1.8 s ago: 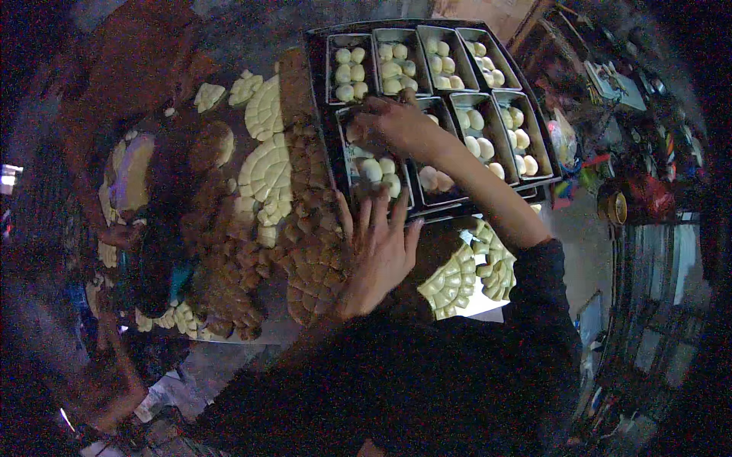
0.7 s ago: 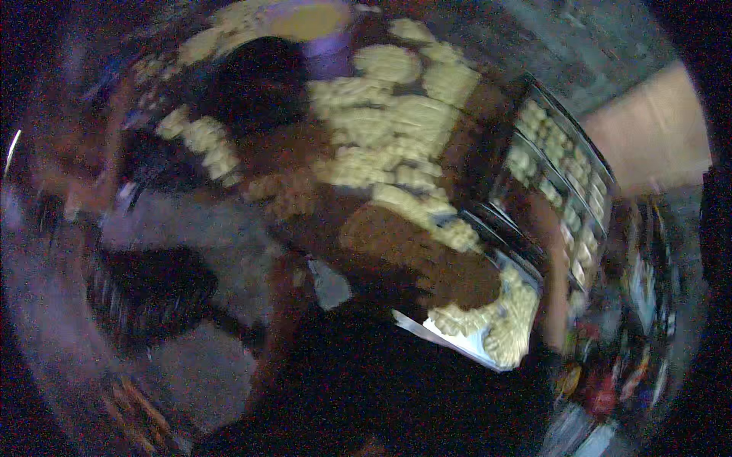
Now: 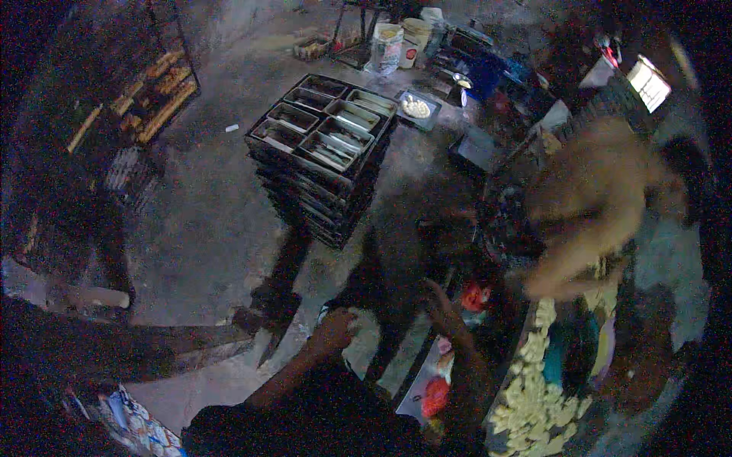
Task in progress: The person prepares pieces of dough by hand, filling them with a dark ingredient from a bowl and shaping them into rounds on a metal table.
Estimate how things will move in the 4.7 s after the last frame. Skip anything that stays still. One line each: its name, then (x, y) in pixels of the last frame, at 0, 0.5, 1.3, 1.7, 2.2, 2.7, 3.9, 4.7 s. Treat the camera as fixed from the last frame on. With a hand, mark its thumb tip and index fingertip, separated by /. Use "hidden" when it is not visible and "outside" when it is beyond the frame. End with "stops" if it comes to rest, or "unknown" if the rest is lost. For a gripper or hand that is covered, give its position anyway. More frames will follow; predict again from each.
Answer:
black tray of empty loaf pans: (324, 121) (324, 121) (334, 113) (379, 177) (493, 362) outside outside outside
left hand: (357, 333)/(358, 323) (285, 317)/(276, 313) (297, 264)/(294, 257) (270, 221)/(278, 218) (401, 286)/(403, 286) (470, 360)/(469, 360) (527, 356)/(522, 360) (514, 341)/(517, 340)
right hand: (436, 293)/(437, 279) (385, 160)/(386, 153) (381, 171)/(381, 168) (417, 241)/(415, 236) (441, 433)/(442, 429) outside outside (496, 441)/(490, 443)

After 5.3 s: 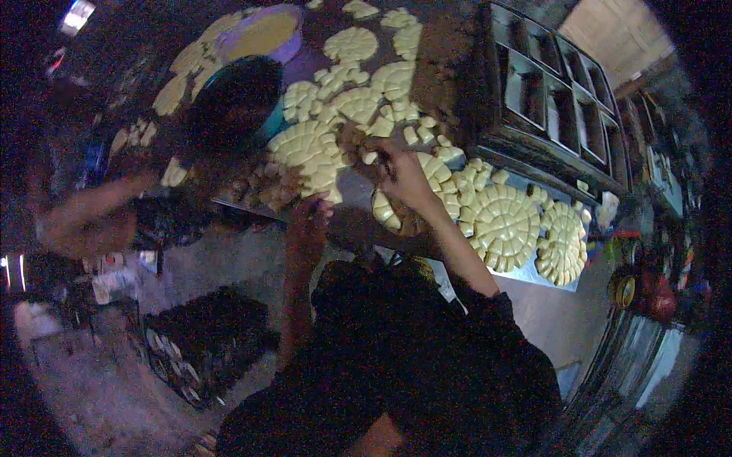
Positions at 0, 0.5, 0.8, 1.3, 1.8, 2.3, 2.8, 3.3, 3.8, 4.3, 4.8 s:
dough piece with dark filling: (371, 157) (338, 167) (253, 179) (233, 131) (242, 130) (253, 151) (359, 204) (350, 216) (310, 162) (348, 219) hidden
left hand: (325, 208)/(326, 197) (298, 180)/(309, 159) (272, 218)/(264, 181) (204, 172)/(212, 169) (208, 167)/(219, 160) (236, 164)/(252, 150) (337, 187)/(356, 173) (358, 215)/(366, 203) (307, 158)/(323, 160) (306, 203)/(310, 196) (328, 208)/(316, 196)
right hand: (376, 166)/(369, 142) (341, 163)/(342, 144) (236, 203)/(228, 160) (224, 137)/(222, 130) (231, 116)/(239, 119) (258, 159)/(252, 131) (376, 232)/(366, 216) (358, 217)/(358, 198) (294, 186)/(299, 141) (355, 218)/(355, 210) (344, 191)/(338, 181)

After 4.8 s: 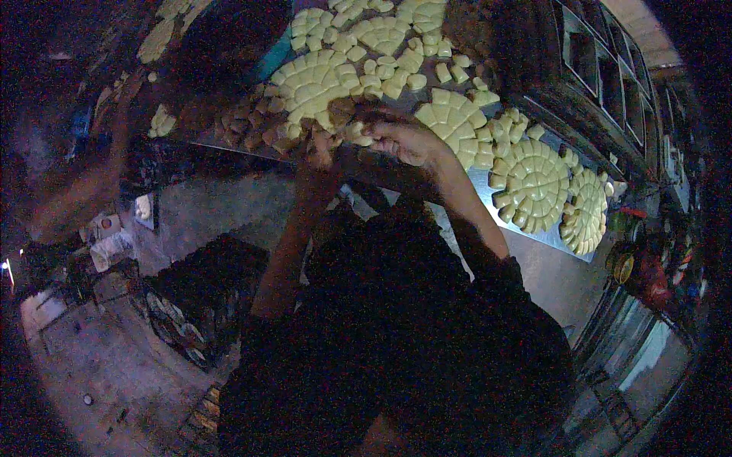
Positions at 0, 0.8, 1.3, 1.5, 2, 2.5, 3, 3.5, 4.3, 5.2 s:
dough piece with dark filling: (358, 134) (308, 116) (217, 71) (249, 68) (223, 70) (380, 78) (470, 209) (405, 172) (374, 143) hidden
left hand: (344, 153)/(330, 139) (325, 184)/(283, 108) (228, 101)/(216, 106) (227, 111)/(227, 108) (224, 89)/(244, 77) (379, 102)/(379, 64) (449, 168)/(467, 153) (383, 143)/(394, 107) (310, 108)/(326, 107) (402, 120)/(391, 100)
right hand: (368, 134)/(359, 122) (286, 128)/(290, 62) (222, 72)/(214, 62) (248, 65)/(254, 64) (228, 57)/(226, 42) (401, 114)/(387, 81) (498, 244)/(494, 227) (404, 224)/(403, 148) (374, 146)/(381, 140) (412, 125)/(411, 110)

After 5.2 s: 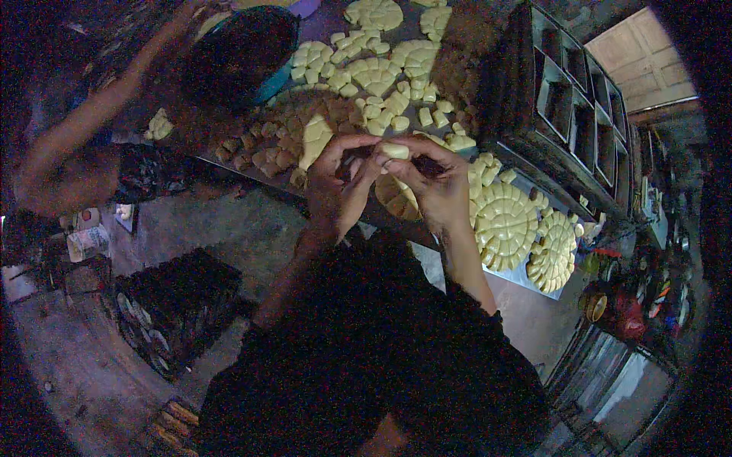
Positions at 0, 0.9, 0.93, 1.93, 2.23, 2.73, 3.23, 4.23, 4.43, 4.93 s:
dough piece with dark filling: (395, 151) (197, 119) (202, 112) (199, 91) (283, 126) (389, 235) (396, 243) (366, 196) stops
left hand: (381, 156)/(374, 137) (213, 133)/(217, 123) (213, 134)/(217, 124) (213, 115)/(242, 107) (262, 142)/(288, 124) (377, 206)/(387, 196) (377, 221)/(384, 209) (322, 181)/(328, 183) (315, 174)/(320, 176) (325, 191)/(324, 175)
right hand: (389, 161)/(389, 148) (218, 112)/(213, 103) (223, 105)/(217, 97) (220, 86)/(225, 63) (310, 154)/(303, 108) (404, 258)/(396, 238) (398, 247)/(399, 225) (378, 213)/(382, 199) (371, 208)/(377, 189) (403, 125)/(405, 110)

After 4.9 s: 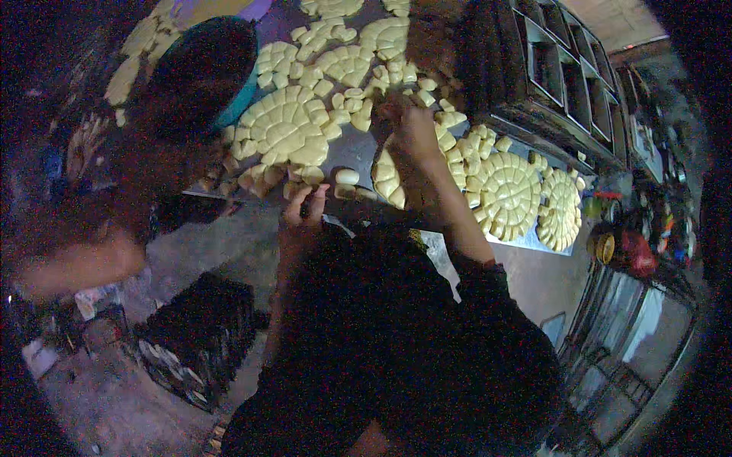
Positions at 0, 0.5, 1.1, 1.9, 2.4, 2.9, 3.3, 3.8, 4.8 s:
dough piece with yellow filling: (387, 117) (380, 135) (184, 115) outside (168, 52) (371, 127) (485, 266) (472, 283) (365, 183)
left hand: (321, 203)/(317, 187) (350, 137)/(347, 122) (234, 119)/(208, 87) (186, 76)/(177, 68) (185, 80)/(215, 60) (362, 152)/(363, 112) (440, 210)/(453, 196) (425, 224)/(438, 201) (351, 190)/(357, 166)
right hand: (386, 117)/(386, 101) (378, 140)/(373, 115) (226, 109)/(225, 59) (259, 2)/outside (209, 46)/(210, 19) (388, 174)/(384, 133) (477, 269)/(486, 260) (452, 287)/(480, 249) (373, 200)/(371, 175)

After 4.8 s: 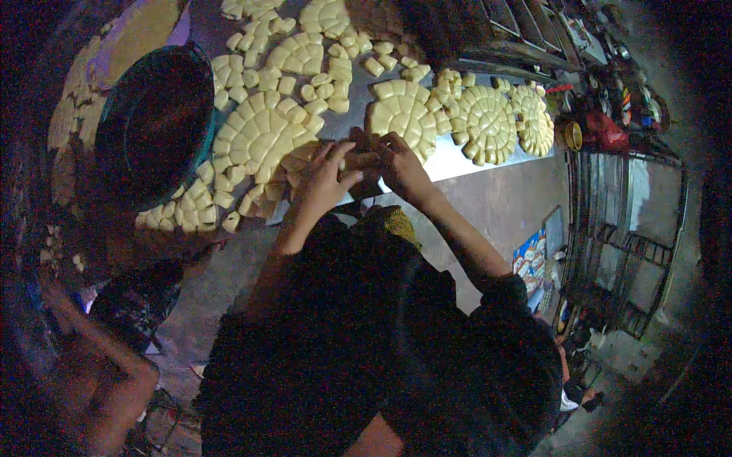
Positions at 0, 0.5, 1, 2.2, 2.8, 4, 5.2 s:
dough piece with dark filling: hidden (340, 184) (360, 184) hidden hidden hidden hidden
dough piece with dark filling: hidden (334, 171) (356, 171) hidden hidden hidden hidden
dough piece with yellow filling: hidden hidden (366, 75) (144, 44) (175, 22) (485, 149) (212, 213)
left hand: (353, 170)/(349, 145) (344, 193)/(332, 155) (350, 151)/(332, 137) (131, 110)/(134, 104) (135, 101)/(147, 85) (475, 140)/(465, 130) (244, 222)/(184, 207)
right hand: (377, 171)/(367, 148) (364, 170)/(352, 147) (374, 82)/(365, 79) (154, 42)/(145, 38) (173, 18)/(174, 20) (502, 167)/(503, 153) (264, 252)/(239, 189)

